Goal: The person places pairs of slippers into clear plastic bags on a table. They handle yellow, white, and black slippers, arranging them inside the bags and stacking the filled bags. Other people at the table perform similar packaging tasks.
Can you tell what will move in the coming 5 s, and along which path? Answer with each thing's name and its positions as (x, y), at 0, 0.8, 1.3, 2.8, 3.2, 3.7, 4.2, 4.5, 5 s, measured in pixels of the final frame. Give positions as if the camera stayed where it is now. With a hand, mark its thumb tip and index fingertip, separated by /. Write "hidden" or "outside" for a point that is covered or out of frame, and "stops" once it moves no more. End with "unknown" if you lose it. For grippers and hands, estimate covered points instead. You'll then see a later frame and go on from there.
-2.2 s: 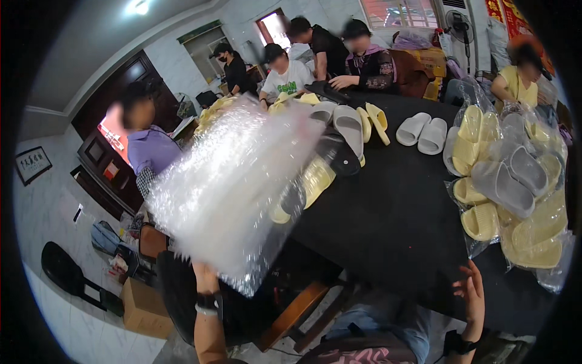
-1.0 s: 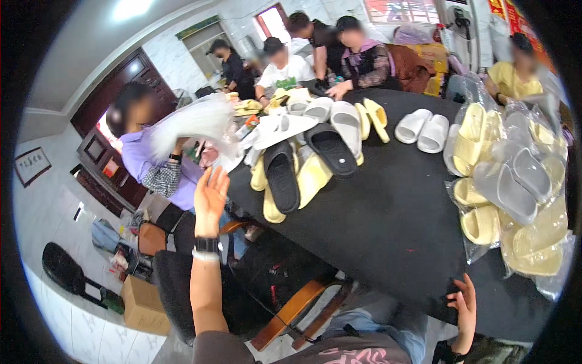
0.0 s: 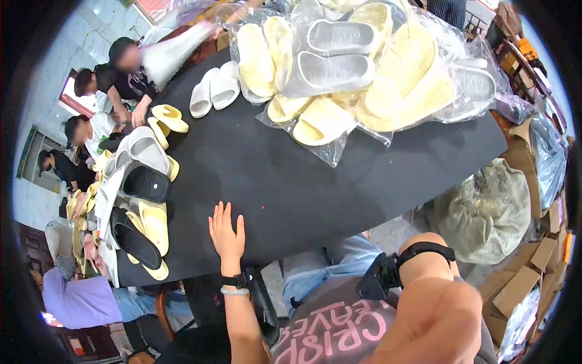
pair of light gray slippers: (335, 55) (321, 61) (262, 166) (272, 211) (274, 207) (306, 191) (305, 189) (314, 183) (417, 176)
clear plastic bag: (333, 55) (317, 61) (256, 164) (284, 201) (280, 202) (281, 201) (276, 197) (276, 196) (285, 193)
left hand: (238, 218)/(227, 205) (247, 216)/(234, 205) (235, 217)/(222, 205) (208, 181)/(209, 178) (203, 175)/(204, 172) (201, 178)/(201, 176) (226, 210)/(215, 195) (235, 220)/(219, 205) (230, 222)/(210, 210)
right hand: outside (332, 25)/(321, 16) (235, 66)/(220, 59) (309, 221)/(291, 216) (276, 227)/(261, 219) (315, 205)/(302, 194) (306, 205)/(295, 193) (314, 198)/(305, 187) (436, 191)/(429, 179)

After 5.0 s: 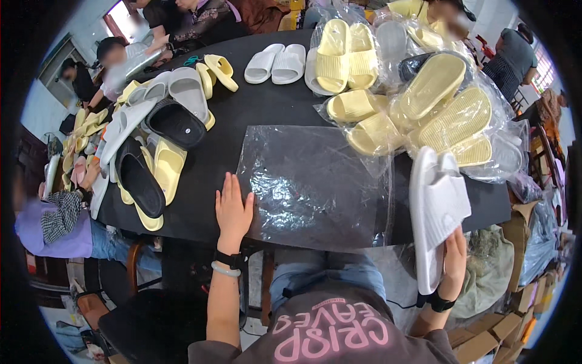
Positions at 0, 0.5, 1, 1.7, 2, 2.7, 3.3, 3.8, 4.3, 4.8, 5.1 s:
pair of light gray slippers: (436, 214) (375, 216) (291, 199) (293, 183) (291, 180) (161, 138) (81, 170) stops
clear plastic bag: (315, 187) (299, 188) (285, 179) stops
black slipper: (140, 177) (140, 177) (140, 177) (140, 177) (140, 177) (140, 177) (140, 177) (140, 177) (135, 163) stops
black slipper: (176, 124) (176, 124) (176, 124) (176, 124) (176, 124) (176, 124) (176, 124) (171, 123) (150, 125) stops
left hand: (250, 194)/(234, 175) (235, 196)/(225, 194) (222, 202)/(211, 189) (252, 210)/(234, 186) (298, 196)/(292, 174) (155, 137)/(154, 123) (163, 111)/(157, 94) (190, 148)/(184, 133) (152, 153)/(148, 138) (229, 208)/(214, 189) (223, 214)/(207, 200)
right hand: (450, 232)/(446, 220) (396, 230)/(384, 220) (291, 217)/(287, 198) (336, 201)/(342, 177) (332, 207)/(336, 183) (328, 212)/(328, 188) (332, 210)/(331, 192) (329, 211)/(327, 193) (327, 211)/(326, 193) (326, 220)/(330, 196) (346, 204)/(348, 185)

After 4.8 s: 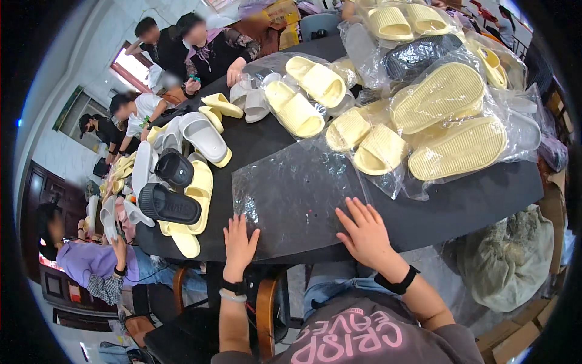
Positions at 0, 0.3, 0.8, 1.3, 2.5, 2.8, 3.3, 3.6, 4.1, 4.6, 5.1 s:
pair of yellow slippers: (447, 121) (447, 121) (447, 121) (447, 121) (296, 163) (294, 207) (294, 210) (298, 209) (306, 209) stops
clear plastic bag: (446, 124) (446, 124) (446, 124) (446, 124) (298, 164) (295, 207) (294, 211) (295, 210) stops
left hand: (256, 231)/(241, 215) (251, 237)/(236, 226) (251, 237)/(242, 224) (268, 231)/(253, 216) (275, 230)/(257, 216) (274, 234)/(259, 216) (215, 246)/(218, 237) (230, 245)/(225, 239) (233, 246)/(228, 233) (263, 221)/(254, 206) (259, 219)/(253, 205)
right hand: (342, 233)/(341, 209) (360, 214)/(360, 196) (368, 227)/(358, 208) (459, 192)/(478, 183) (335, 232)/(325, 213) (323, 255)/(312, 238) (346, 232)/(355, 200) (339, 208)/(348, 174) (376, 209)/(372, 196) (319, 229)/(306, 218) (324, 227)/(317, 218)

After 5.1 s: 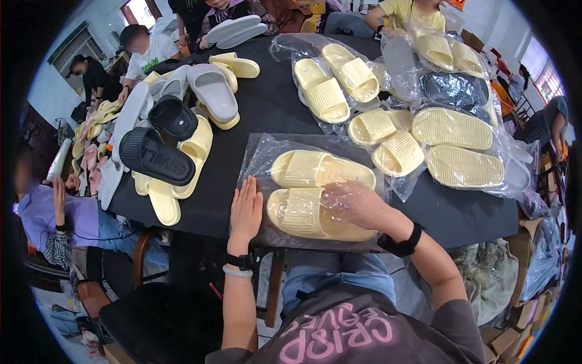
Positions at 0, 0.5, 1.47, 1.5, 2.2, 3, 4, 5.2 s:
pair of yellow slippers: (321, 194) (321, 192) (326, 206) (333, 204) (348, 203) (355, 203) (347, 192) (140, 109)
left hand: (259, 194)/(253, 178) (259, 195)/(256, 178) (271, 205)/(257, 181) (271, 204)/(257, 180) (257, 148)/(252, 136) (256, 200)/(248, 180) (301, 220)/(303, 201) (157, 114)/(145, 104)
right hand: (334, 215)/(327, 205) (315, 207)/(313, 204) (324, 223)/(323, 214) (324, 219)/(323, 209) (332, 216)/(328, 202) (334, 216)/(329, 199) (359, 234)/(360, 219) (356, 236)/(357, 221)

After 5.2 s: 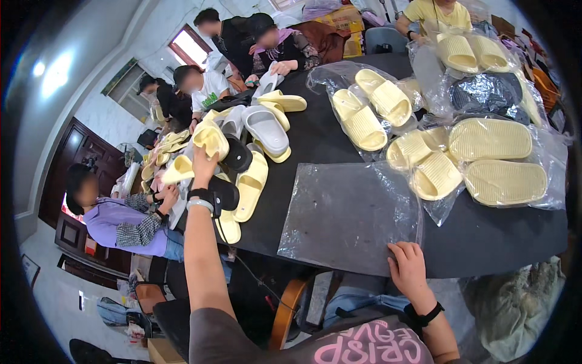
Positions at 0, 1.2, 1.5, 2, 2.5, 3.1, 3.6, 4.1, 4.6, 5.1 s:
pair of yellow slippers: (198, 153) (202, 168) stops
pair of yellow slippers: (425, 163) (422, 163) (424, 151) (377, 170) (356, 212) (348, 218) (345, 220) stops
clear plastic bag: (425, 169) (421, 167) (424, 153) (380, 172) (363, 213) (356, 216) stops
left hand: (215, 153)/(205, 144) (352, 245)/(346, 220) (353, 245)/(346, 221) (354, 246)/(346, 221) (348, 245)/(344, 225) (289, 260)/(289, 246) (279, 246)/(271, 236) (283, 240)/(278, 224) (280, 232)/(279, 217) (300, 218)/(299, 205)
right hand: (391, 260)/(392, 246) (446, 175)/(452, 153) (452, 146)/(459, 131) (414, 175)/(407, 161) (335, 245)/(326, 224) (400, 257)/(411, 228) (407, 262)/(413, 233) (405, 236)/(409, 207) (416, 223)/(413, 211) (353, 240)/(338, 230)

